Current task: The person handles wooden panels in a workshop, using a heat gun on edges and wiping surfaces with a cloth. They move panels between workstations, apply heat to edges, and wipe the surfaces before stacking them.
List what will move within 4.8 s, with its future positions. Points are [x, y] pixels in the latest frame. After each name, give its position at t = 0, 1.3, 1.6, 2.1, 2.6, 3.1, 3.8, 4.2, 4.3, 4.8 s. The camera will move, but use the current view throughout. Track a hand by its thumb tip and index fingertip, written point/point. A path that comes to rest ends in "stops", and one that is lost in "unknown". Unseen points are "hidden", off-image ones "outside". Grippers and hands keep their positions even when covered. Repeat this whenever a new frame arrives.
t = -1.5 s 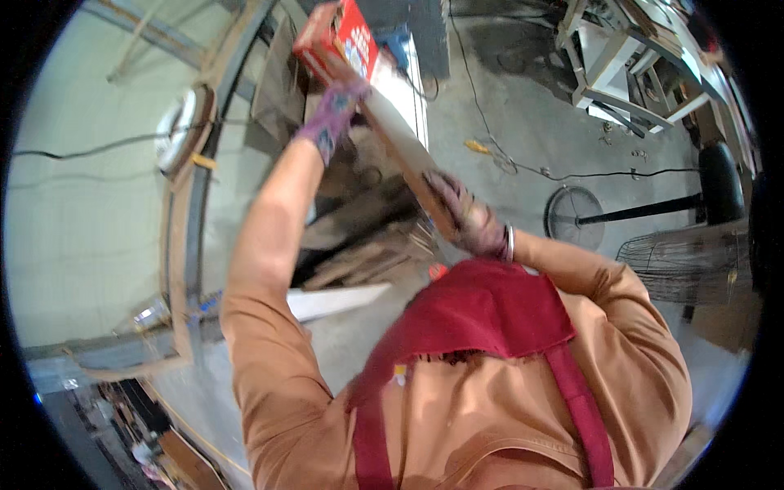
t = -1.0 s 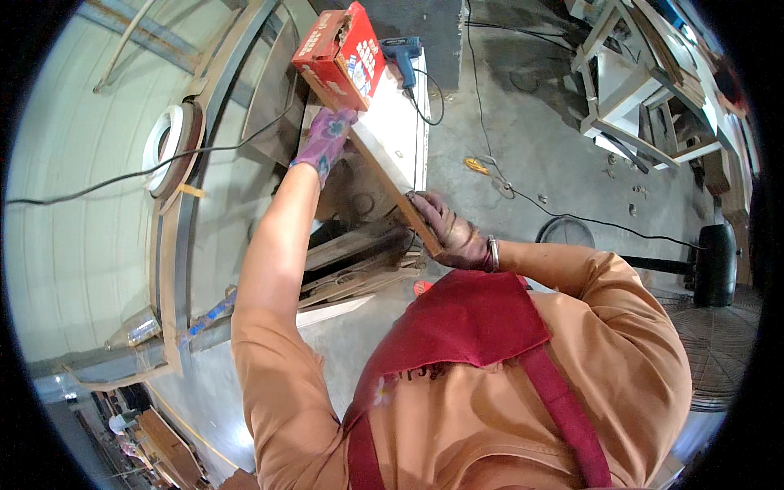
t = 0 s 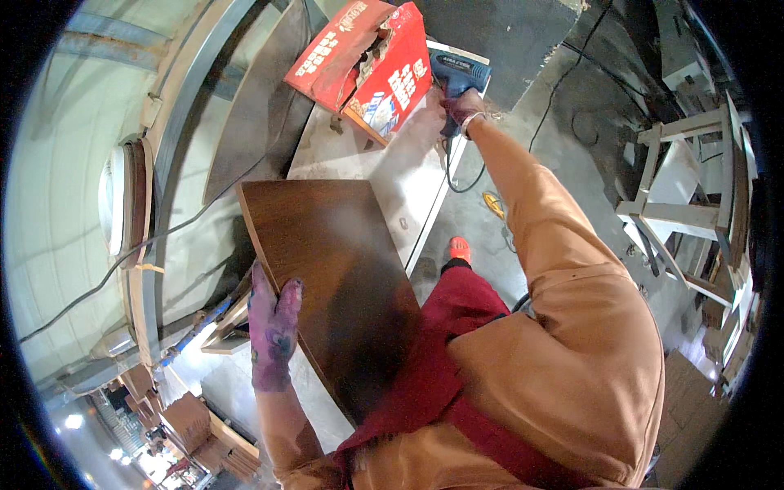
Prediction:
dark brown wooden panel: [337, 282] [349, 307] [348, 289] [339, 300] [348, 288] [349, 288] [355, 275] [353, 276] [353, 277] [357, 270]
blue heat gun: [456, 73] [491, 162] [488, 153] [502, 127] [476, 92] [450, 94] [264, 71] [250, 72] [249, 73] [239, 75]
left hand: [287, 281]/[261, 256] [312, 260]/[277, 221] [321, 257]/[281, 219] [275, 214]/[245, 177] [291, 201]/[252, 169] [298, 199]/[259, 171] [308, 191]/[277, 168] [308, 189]/[272, 168] [308, 188]/[269, 167] [313, 184]/[277, 163]
right hand: [447, 104]/[460, 100] [547, 234]/[488, 207] [546, 219]/[481, 193] [544, 193]/[489, 156] [525, 157]/[483, 125] [500, 154]/[465, 117] [251, 53]/[276, 64] [217, 55]/[250, 75] [203, 50]/[236, 69] [200, 71]/[243, 80]

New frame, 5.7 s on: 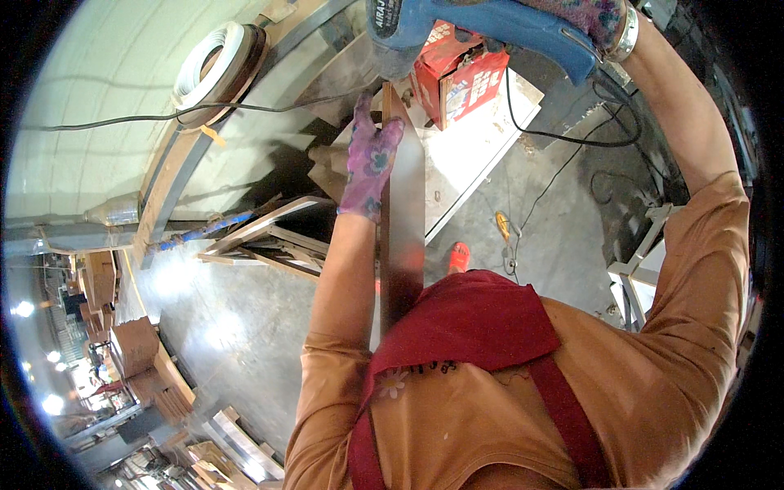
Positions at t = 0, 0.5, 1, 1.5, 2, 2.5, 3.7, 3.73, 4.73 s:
dark brown wooden panel: [403, 208] [406, 207] [404, 208] [397, 209] [413, 201] [419, 203] [419, 201] [419, 200] [419, 192]
blue heat gun: hidden hidden hidden [490, 22] [574, 163] [574, 181] [558, 194] [557, 195] [513, 179]
left hand: [398, 122]/[370, 99] [400, 121]/[370, 97] [399, 119]/[369, 95] [383, 125]/[360, 85] [390, 122]/[379, 87] [394, 120]/[385, 80] [382, 123]/[378, 77] [382, 123]/[378, 78] [386, 124]/[365, 79]

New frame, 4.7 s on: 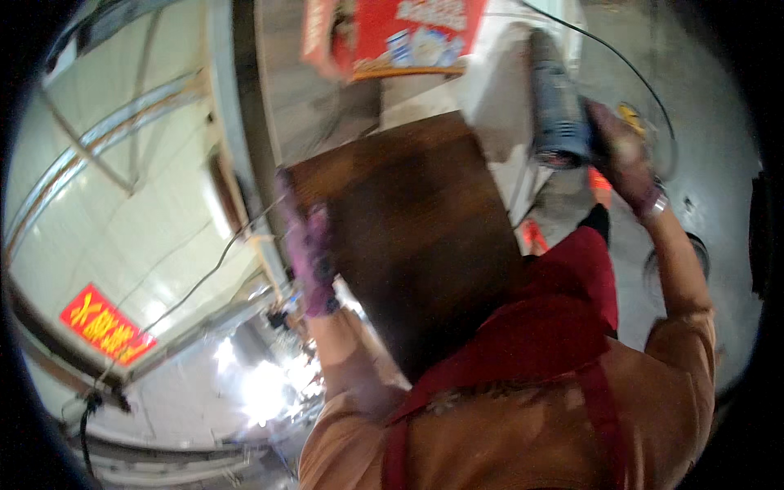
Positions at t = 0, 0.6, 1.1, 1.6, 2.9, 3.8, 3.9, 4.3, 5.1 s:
dark brown wooden panel: [410, 233] [410, 232] [403, 249] [418, 236] [320, 363] [339, 391] [336, 388] [306, 364] [269, 310]
blue heat gun: [560, 113] [502, 52] [488, 52] [495, 57] [495, 57] [495, 57] [495, 57] hidden hidden
left hand: [321, 206]/[281, 176] [321, 209]/[284, 179] [323, 202]/[283, 171] [319, 204]/[286, 176] [290, 392]/[274, 387] [335, 422]/[334, 421] [334, 418]/[333, 418] [306, 395]/[307, 398] [266, 332]/[264, 334]
right hand: [589, 142]/[586, 105] [537, 81]/[528, 50] [521, 97]/[521, 58] [518, 230]/[512, 236] [396, 321]/[402, 315] [354, 380]/[356, 365] [348, 377]/[350, 362] [312, 348]/[311, 339] [276, 303]/[277, 295]

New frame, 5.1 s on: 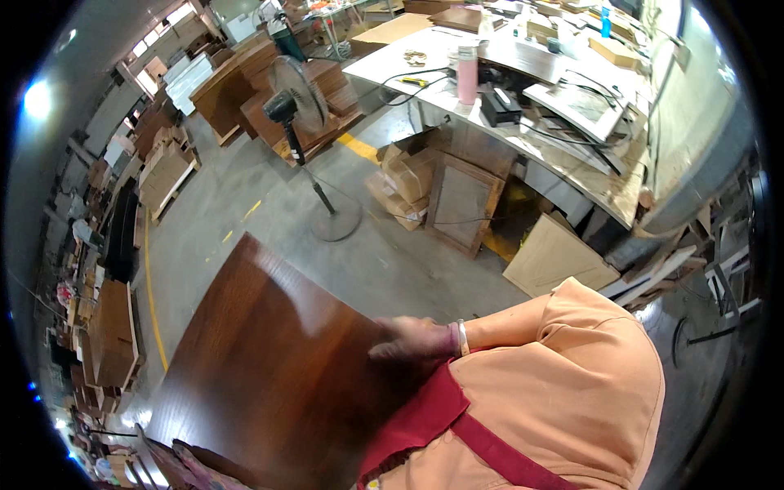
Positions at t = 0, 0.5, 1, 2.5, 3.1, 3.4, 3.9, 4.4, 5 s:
dark brown wooden panel: [276, 374] [195, 291] [183, 197] [233, 105] [252, 77] [268, 64] [297, 57] [330, 32] [375, 22]
left hand: [175, 448]/[149, 441] [117, 321]/[106, 326] [129, 187]/[120, 186] [206, 88]/[204, 85] [232, 57]/[229, 56] [249, 42]/[248, 43] [279, 39]/[280, 41] [308, 16]/[312, 17] [358, 7]/[357, 3]
right hand: [371, 354]/[366, 330] [228, 252]/[234, 246] [203, 188]/[216, 186] [244, 94]/[250, 98] [275, 78]/[277, 81] [291, 70]/[293, 72] [321, 49]/[322, 54] [345, 36]/[353, 39] [390, 23]/[403, 22]

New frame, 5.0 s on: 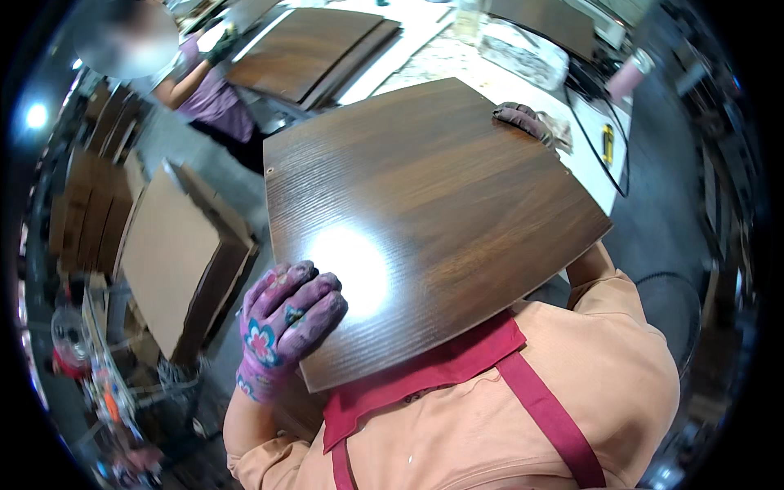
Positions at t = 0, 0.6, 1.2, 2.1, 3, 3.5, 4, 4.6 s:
dark brown wooden panel: [423, 220] [447, 183] [442, 177] [414, 109] [557, 170] stops
beige wiping cloth: [555, 130] [555, 130] [555, 130] [565, 184] [601, 167] [399, 98] [380, 91] [460, 132]
dark brown wooden panel: [300, 51] [300, 51] [300, 51] [300, 51] [300, 51] [300, 51] [300, 8] [371, 61]
left hand: [329, 298]/[338, 293] [329, 159]/[343, 147] [326, 160]/[348, 156] [326, 77]/[334, 76] [435, 49]/[431, 41] [253, 68]/[242, 65] [266, 72]/[258, 70] [282, 95]/[290, 98]
right hand: [512, 145]/[507, 110] [542, 170]/[537, 148] [522, 171]/[525, 148] [567, 161]/[562, 154] [608, 148]/[604, 155] [404, 77]/[402, 84] [368, 73]/[374, 81] [457, 129]/[464, 132]

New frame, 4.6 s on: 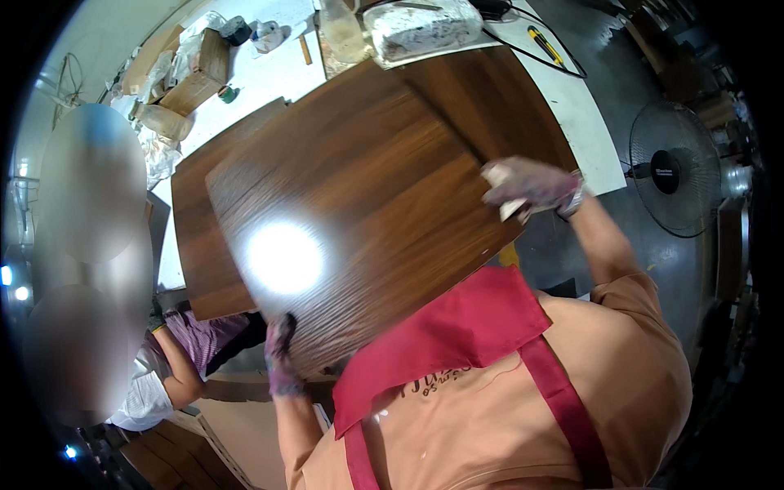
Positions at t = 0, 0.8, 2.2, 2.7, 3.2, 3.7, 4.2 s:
beige wiping cloth: [510, 196] [534, 199] [473, 196] [488, 79] [529, 80] [438, 108] [486, 107]
dark brown wooden panel: [355, 214] [468, 166] [465, 151] [459, 164] [458, 161] [448, 167] [441, 166]
left hand: [283, 319]/[288, 308] [414, 243]/[411, 235] [413, 248]/[410, 245] [418, 252]/[417, 257] [407, 255]/[405, 259] [416, 264]/[415, 260] [412, 251]/[409, 238]
right hand: [502, 194]/[501, 187] [553, 210]/[544, 192] [487, 215]/[480, 202] [458, 120]/[457, 98] [517, 79]/[518, 68] [433, 150]/[424, 135] [476, 114]/[470, 99]

